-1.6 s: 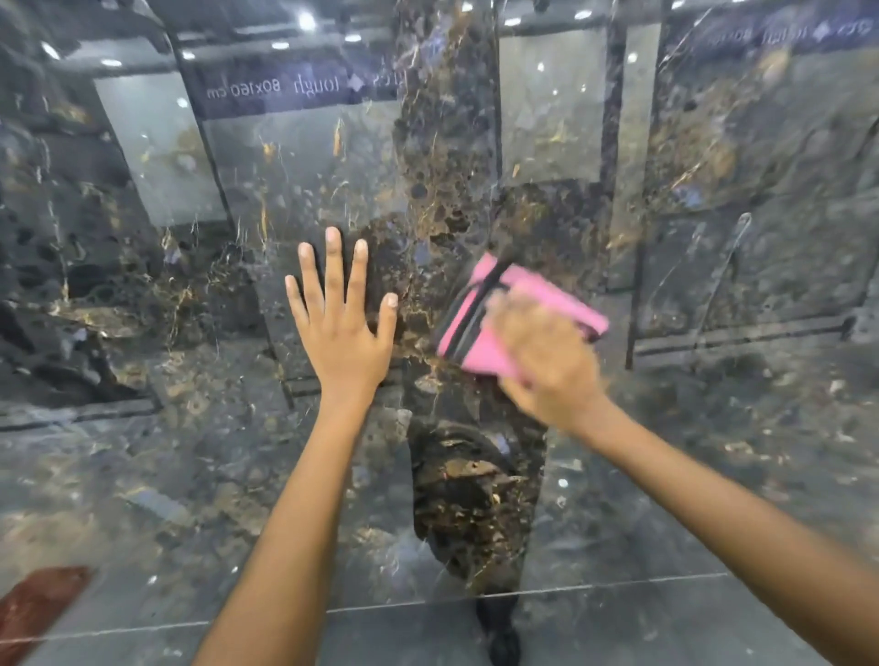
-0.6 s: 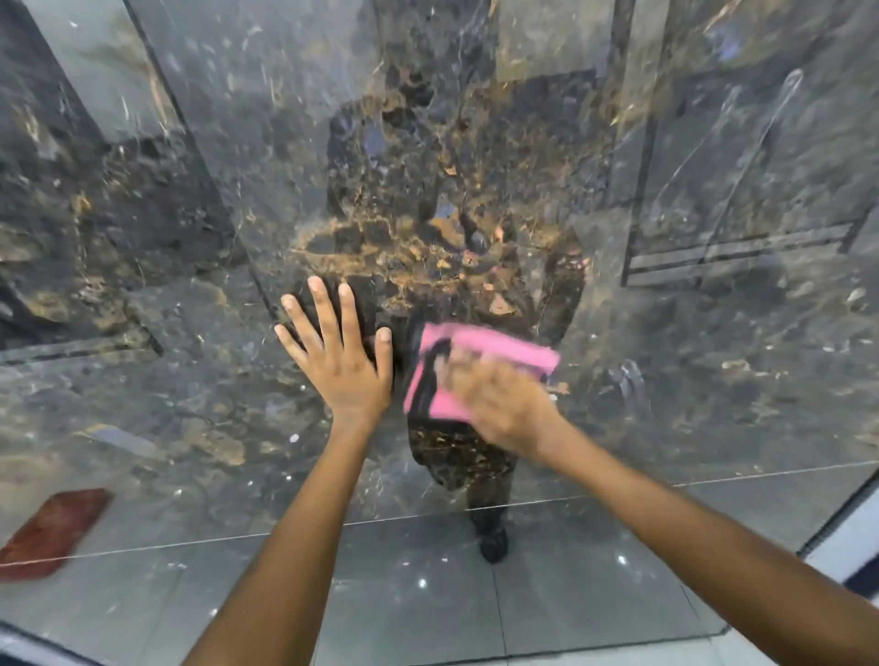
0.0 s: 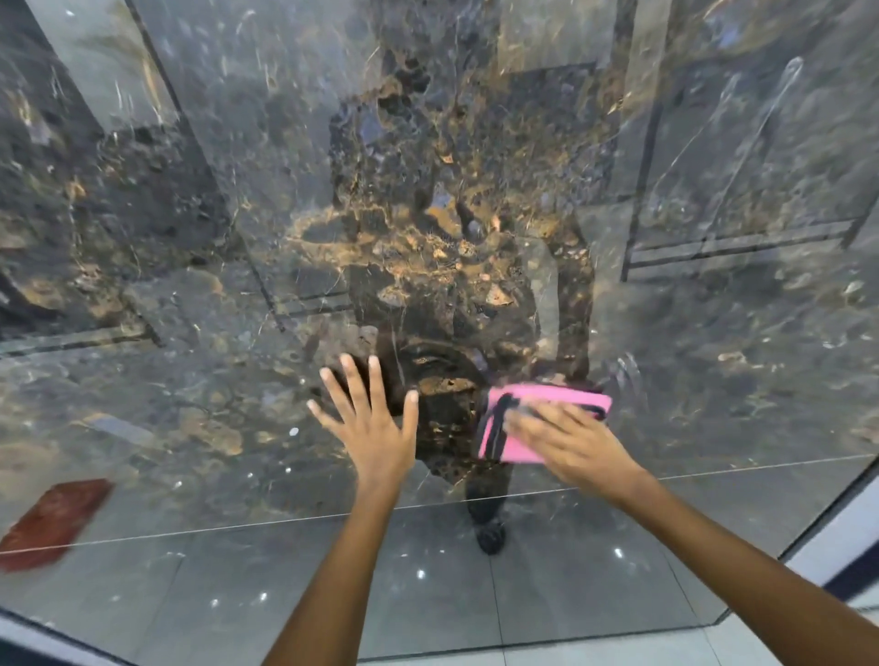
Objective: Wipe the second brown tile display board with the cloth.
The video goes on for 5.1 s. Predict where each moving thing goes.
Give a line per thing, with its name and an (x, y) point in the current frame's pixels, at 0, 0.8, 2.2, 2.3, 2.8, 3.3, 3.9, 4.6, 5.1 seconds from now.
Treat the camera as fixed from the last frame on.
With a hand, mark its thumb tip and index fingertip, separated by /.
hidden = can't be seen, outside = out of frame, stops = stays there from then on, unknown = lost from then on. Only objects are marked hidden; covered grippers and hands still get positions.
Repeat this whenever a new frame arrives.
pink cloth with black trim: (540, 423) (505, 394) outside outside outside outside (707, 181) (800, 11) (741, 110)
left hand: (405, 386)/(361, 350) (403, 399)/(369, 366) (470, 6)/outside outside outside (519, 9)/outside (540, 48)/outside (527, 133)/(463, 55) (489, 296)/(464, 243)
right hand: (547, 431)/(514, 398) (489, 427)/(464, 409) (717, 16)/outside (624, 52)/outside outside outside (697, 211)/(671, 153) (734, 100)/outside (734, 149)/(747, 64)

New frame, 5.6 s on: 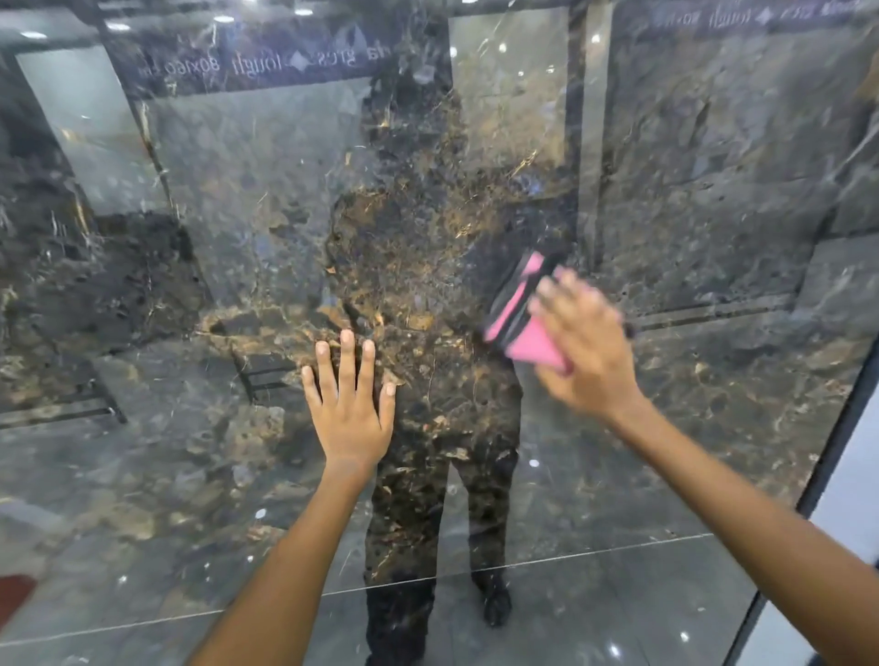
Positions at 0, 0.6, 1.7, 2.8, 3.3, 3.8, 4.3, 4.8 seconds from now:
pink cloth with black trim: (547, 314) (535, 328) (515, 468) (562, 207) (609, 87) outside (613, 347) (638, 280)
left hand: (383, 377)/(357, 335) (387, 426)/(363, 387) (389, 428)/(367, 392) (420, 85)/(385, 21) (426, 55)/outside (428, 50)/outside (497, 216)/(457, 159) (499, 224)/(460, 171)
right hand: (541, 332)/(538, 284) (533, 349)/(521, 313) (521, 489)/(487, 459) (551, 272)/(533, 210) (611, 144)/(599, 54) (626, 4)/outside (614, 353)/(573, 337) (633, 321)/(617, 283)

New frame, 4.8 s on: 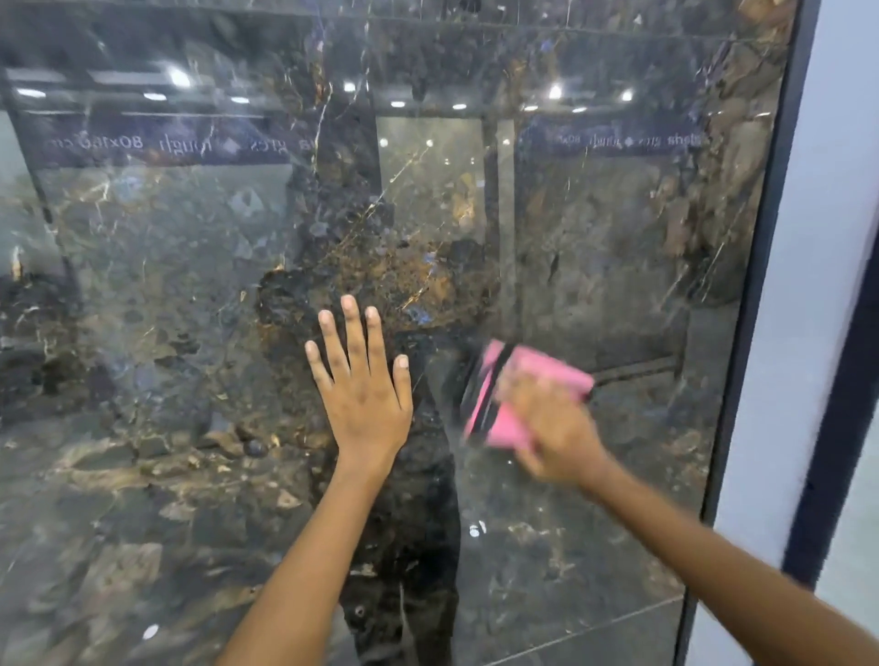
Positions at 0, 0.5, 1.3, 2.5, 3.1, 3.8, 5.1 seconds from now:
pink cloth with black trim: (523, 395) (557, 407) (551, 593) (578, 579) (593, 484) (693, 199) (673, 300)
left hand: (397, 350)/(358, 306) (440, 442)/(405, 405) (452, 523)/(436, 487) (454, 527)/(440, 491) (522, 496)/(500, 455) (538, 197)/(512, 139) (541, 205)/(520, 150)
right hand: (523, 433)/(506, 399) (551, 433)/(545, 392) (559, 596)/(523, 590) (589, 589)/(549, 578) (583, 499)/(569, 462) (696, 212)/(737, 149) (659, 323)/(640, 283)

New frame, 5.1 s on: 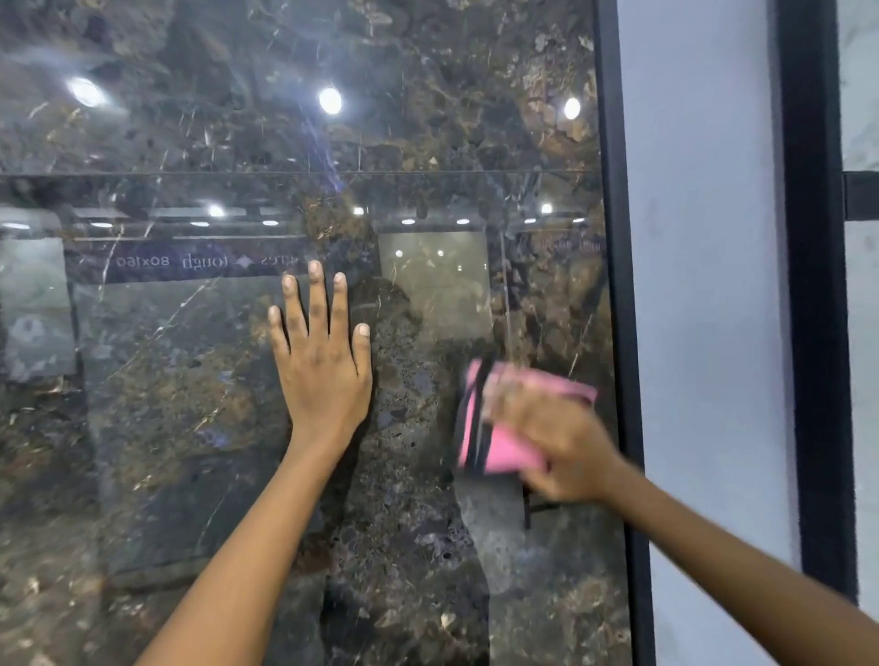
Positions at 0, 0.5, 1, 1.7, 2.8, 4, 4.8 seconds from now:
pink cloth with black trim: (519, 417) (487, 337) (572, 393) outside outside outside outside
left hand: (355, 321)/(327, 272) (365, 365)/(339, 316) (386, 446)/(353, 400) (389, 487)/(364, 438) (399, 623)/(376, 575) outside outside
right hand: (513, 443)/(476, 399) (492, 406)/(471, 352) (570, 426)/(573, 367) outside outside outside outside

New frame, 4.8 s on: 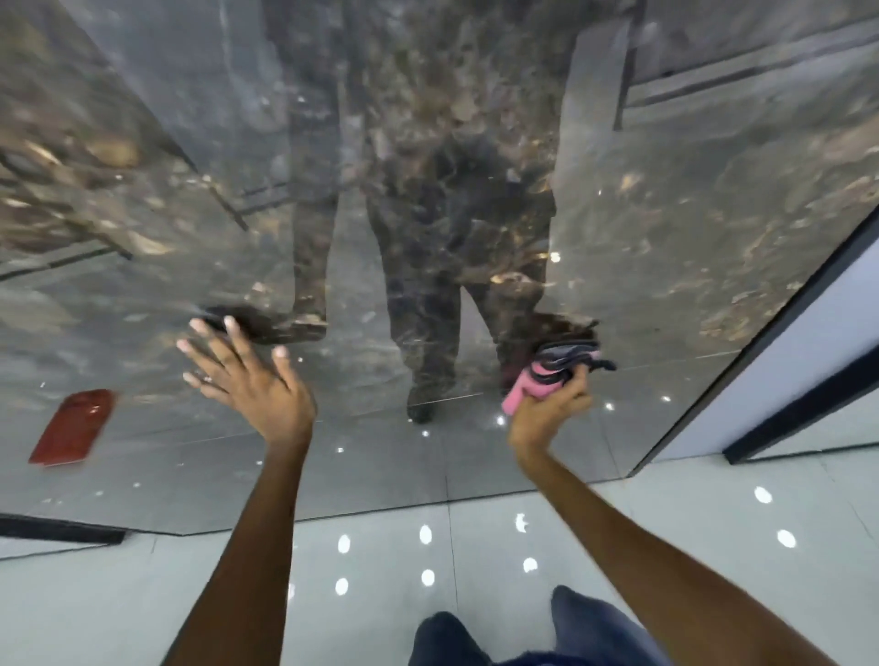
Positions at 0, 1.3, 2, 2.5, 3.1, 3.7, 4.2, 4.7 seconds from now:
pink cloth with black trim: (552, 373) (324, 422) (239, 429) (201, 443) (139, 457) outside outside outside
left hand: (274, 341)/(226, 315) (82, 378)/(29, 352) outside outside outside outside outside outside
right hand: (527, 386)/(569, 367) (320, 418)/(362, 428) (217, 420)/(244, 418) (169, 437)/(182, 435) (98, 441)/(124, 453) outside outside outside

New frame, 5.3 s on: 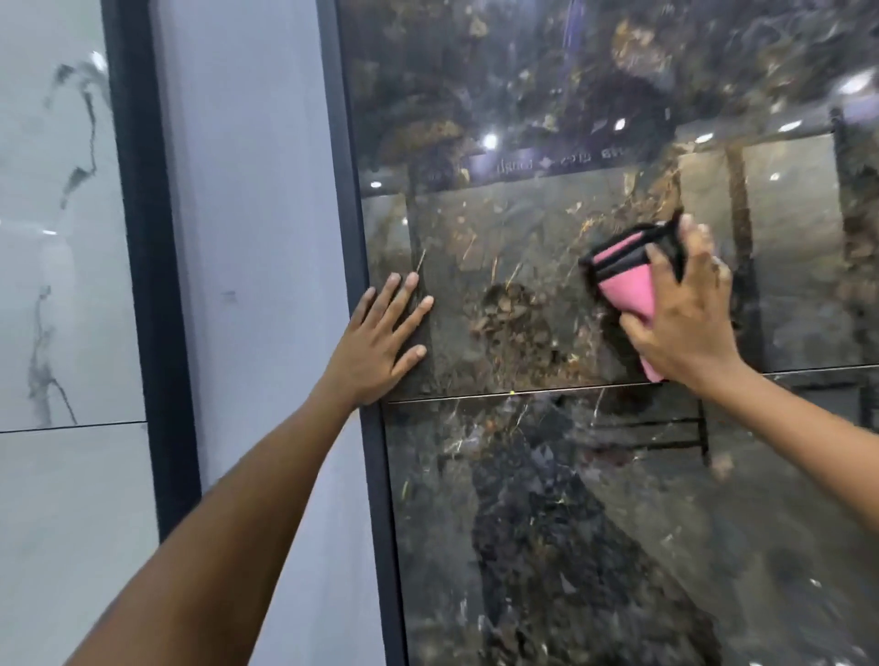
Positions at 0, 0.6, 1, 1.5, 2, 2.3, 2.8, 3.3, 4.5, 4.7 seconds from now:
pink cloth with black trim: (640, 286) (544, 351) (482, 385) (567, 393) (529, 514) outside outside outside outside outside
left hand: (420, 339)/(423, 292) (417, 340)/(419, 294) (402, 345)/(412, 307) (422, 408)/(420, 364) (428, 449)/(423, 408) (425, 466)/(415, 425) (447, 577)/(431, 534) (441, 599)/(428, 555) outside outside
right hand: (621, 315)/(650, 257) (526, 419)/(515, 363) (468, 441)/(442, 389) (573, 426)/(541, 378) (540, 552)/(524, 496) outside outside outside outside outside

